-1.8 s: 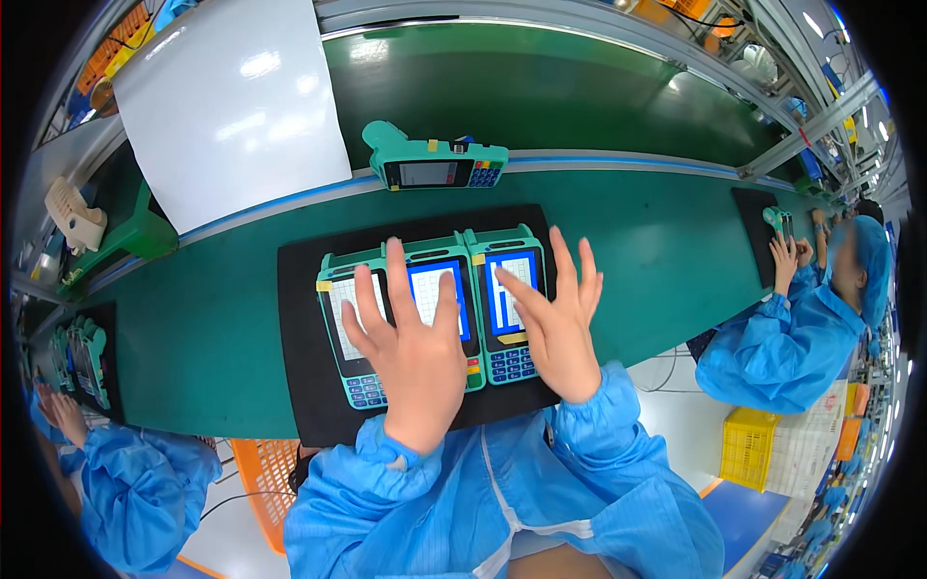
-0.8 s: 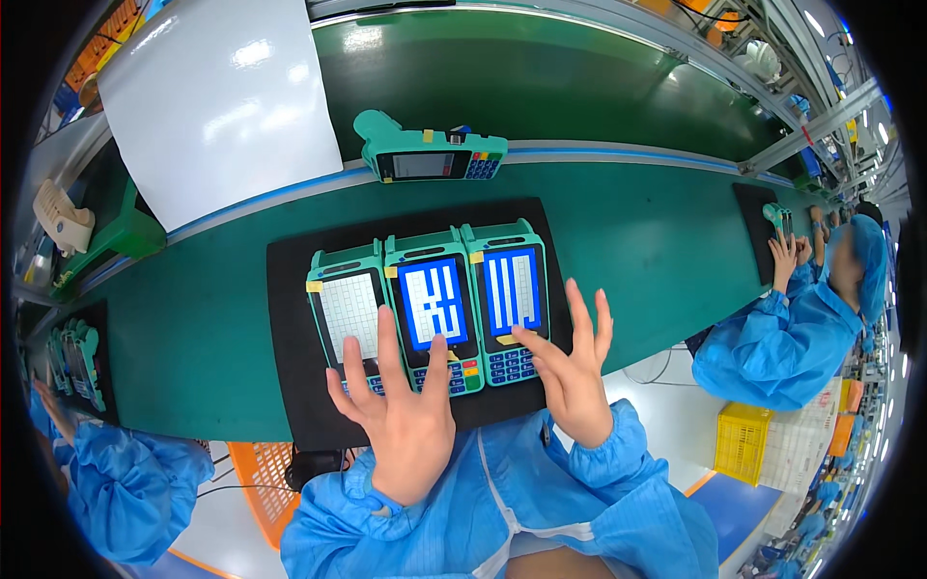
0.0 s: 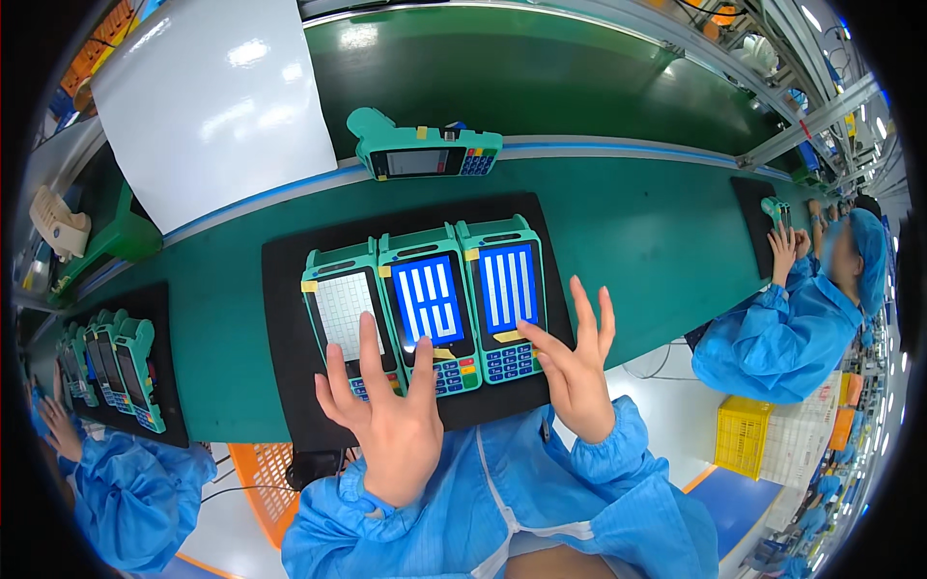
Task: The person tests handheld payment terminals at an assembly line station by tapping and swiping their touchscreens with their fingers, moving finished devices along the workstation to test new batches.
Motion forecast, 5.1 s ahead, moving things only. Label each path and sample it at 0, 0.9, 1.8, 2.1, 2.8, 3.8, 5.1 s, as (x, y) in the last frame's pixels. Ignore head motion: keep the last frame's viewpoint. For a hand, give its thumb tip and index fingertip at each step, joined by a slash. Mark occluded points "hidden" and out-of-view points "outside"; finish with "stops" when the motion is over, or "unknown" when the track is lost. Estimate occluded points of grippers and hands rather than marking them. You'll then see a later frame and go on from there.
black mat carrying three green payment terminals: (414, 313) (414, 313) (516, 293) (523, 291) (522, 293) hidden (524, 295)
left hand: (418, 383)/(422, 355) (339, 352)/(334, 320) (408, 346)/(369, 308) (417, 346)/(375, 308) (428, 349)/(381, 313) unknown
right hand: (545, 355)/(519, 332) (544, 343)/(520, 320) (573, 324)/(552, 304) (602, 313)/(586, 290) (534, 271)/(513, 244) (502, 302)/(473, 279) (508, 282)/(482, 262)

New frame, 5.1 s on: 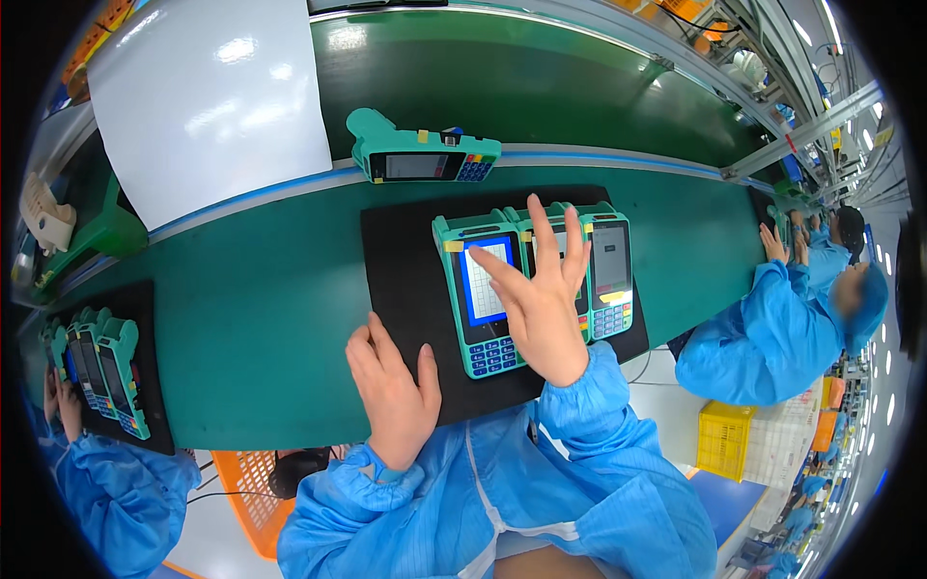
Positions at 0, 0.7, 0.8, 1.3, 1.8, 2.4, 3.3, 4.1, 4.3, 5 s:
black mat carrying three green payment terminals: (516, 298) (515, 300) (513, 298) (515, 302) (514, 299) (521, 286) (606, 261) (754, 216) stops
single green payment terminal: (426, 155) (426, 155) (426, 155) (426, 155) (426, 155) (426, 155) (426, 155) (426, 155) (403, 154) (413, 185)
black mat carrying three green payment terminals: (103, 369) (103, 369) (103, 369) (103, 369) (103, 369) (103, 369) (103, 369) (397, 315) (395, 305) (409, 314)
left hand: (420, 351)/(375, 316) (417, 351)/(373, 316) (418, 350)/(371, 315) (418, 353)/(373, 318) (418, 351)/(373, 315) (321, 390)/(287, 356) (149, 431)/(132, 427) (535, 372)/(521, 376) (539, 377)/(529, 374) (204, 268)/(209, 281)
right hand: (501, 285)/(476, 265) (515, 306)/(488, 284) (514, 333)/(490, 313) (524, 299)/(497, 277) (523, 315)/(503, 288) (372, 387)/(354, 341) (508, 326)/(504, 282) (488, 141)/(485, 128) (448, 149)/(447, 144) (478, 209)/(457, 137)

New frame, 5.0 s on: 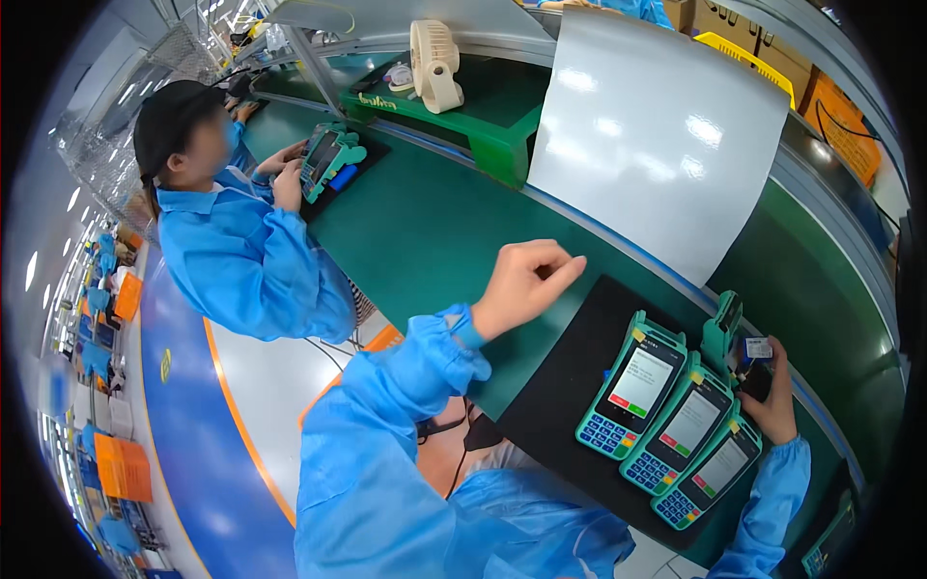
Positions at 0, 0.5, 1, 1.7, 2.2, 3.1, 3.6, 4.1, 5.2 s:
single green payment terminal: (736, 352) (736, 352) (759, 353) (858, 170) (795, 120) hidden hidden hidden hidden
black mat carrying three green payment terminals: (659, 427) (659, 427) (659, 427) (659, 427) (659, 427) (670, 429) (673, 439) stops
left hand: (582, 268)/(571, 278) (606, 303)/(592, 310) (606, 315)/(592, 320) (597, 310)/(586, 314) (595, 314)/(586, 316) (573, 329)/(567, 320) (596, 386)/(589, 343) (608, 403)/(610, 367) (619, 430)/(615, 387)
right hand: (742, 400)/(770, 337) (734, 410)/(764, 353) (756, 413)/(776, 360) (852, 207)/(862, 171) (794, 148)/(795, 112) (746, 498)/(755, 470) (746, 490)/(746, 460) (709, 492)/(742, 455) (684, 466)/(754, 460)

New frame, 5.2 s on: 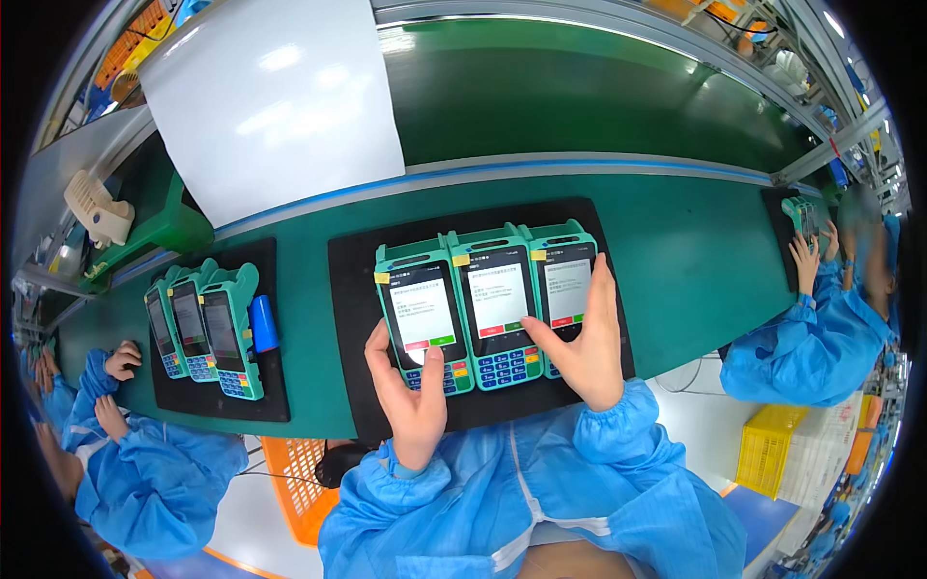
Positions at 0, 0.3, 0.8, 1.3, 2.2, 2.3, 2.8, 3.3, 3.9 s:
left hand: (433, 351)/(396, 321) (434, 347)/(399, 319) (436, 341)/(394, 318) (438, 342)/(395, 319) (450, 363)/(419, 335) (482, 371)/(478, 348) (514, 364)/(515, 344) (487, 363)/(487, 342) (427, 378)/(423, 356)
right hand: (532, 321)/(602, 257) (572, 325)/(603, 261) (588, 328)/(600, 266) (587, 326)/(602, 266) (595, 334)/(603, 288) (597, 343)/(591, 312) (595, 347)/(584, 325) (561, 358)/(546, 333) (567, 350)/(545, 336)

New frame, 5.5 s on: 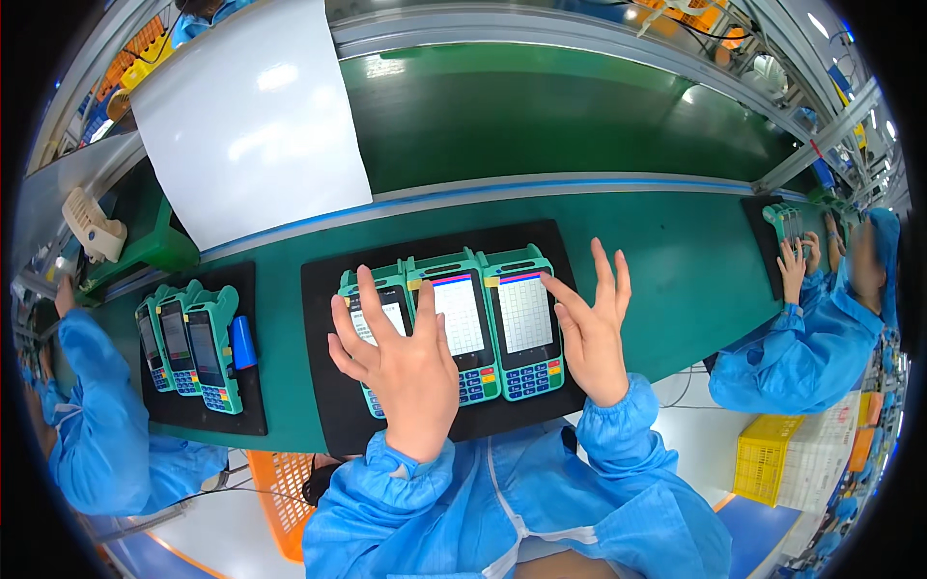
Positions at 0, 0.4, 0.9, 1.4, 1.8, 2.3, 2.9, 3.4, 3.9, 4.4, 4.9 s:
left hand: (427, 323)/(425, 294) (433, 396)/(436, 364) (462, 384)/(469, 357) (472, 317)/(469, 286) (466, 391)/(469, 364) (454, 380)/(460, 350) (446, 337)/(449, 308) (434, 319)/(434, 287) (442, 395)/(445, 363) (461, 357)/(462, 327) (318, 378)/(297, 358)
right hand: (564, 309)/(544, 282) (571, 372)/(551, 347) (534, 377)/(511, 355) (521, 311)/(497, 290) (534, 374)/(510, 354) (540, 370)/(515, 348) (547, 333)/(524, 311) (548, 306)/(527, 283) (564, 369)/(542, 347) (532, 347)/(509, 322) (474, 329)/(450, 306)

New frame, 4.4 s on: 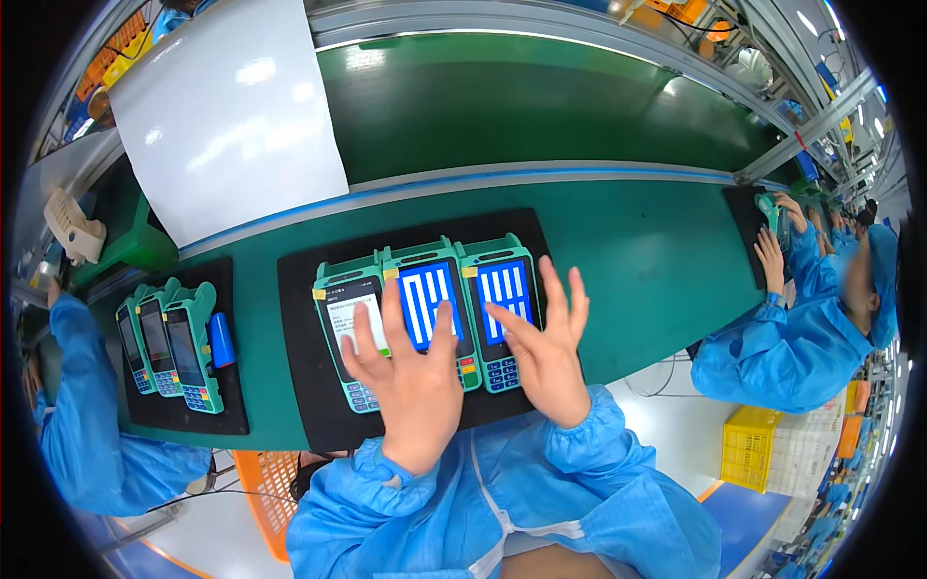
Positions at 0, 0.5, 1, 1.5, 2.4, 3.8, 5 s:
black mat carrying three green payment terminals: (423, 323) (423, 323) (455, 322) (522, 307) (437, 323) stops
black mat carrying three green terminals and a blue item: (177, 346) (177, 346) (177, 346) (177, 346) (179, 345) (183, 347) (227, 348)
left hand: (442, 348)/(443, 318) (299, 373)/(278, 353) (337, 356)/(319, 333) (421, 361)/(385, 320) (229, 422)/(206, 423) (261, 440)/(242, 422) (139, 361)/(129, 353)
right hand: (514, 337)/(490, 312) (455, 319)/(430, 297) (523, 319)/(495, 295) (534, 345)/(518, 326) (492, 283)/(470, 264) (414, 310)/(378, 290) (438, 352)/(410, 331)

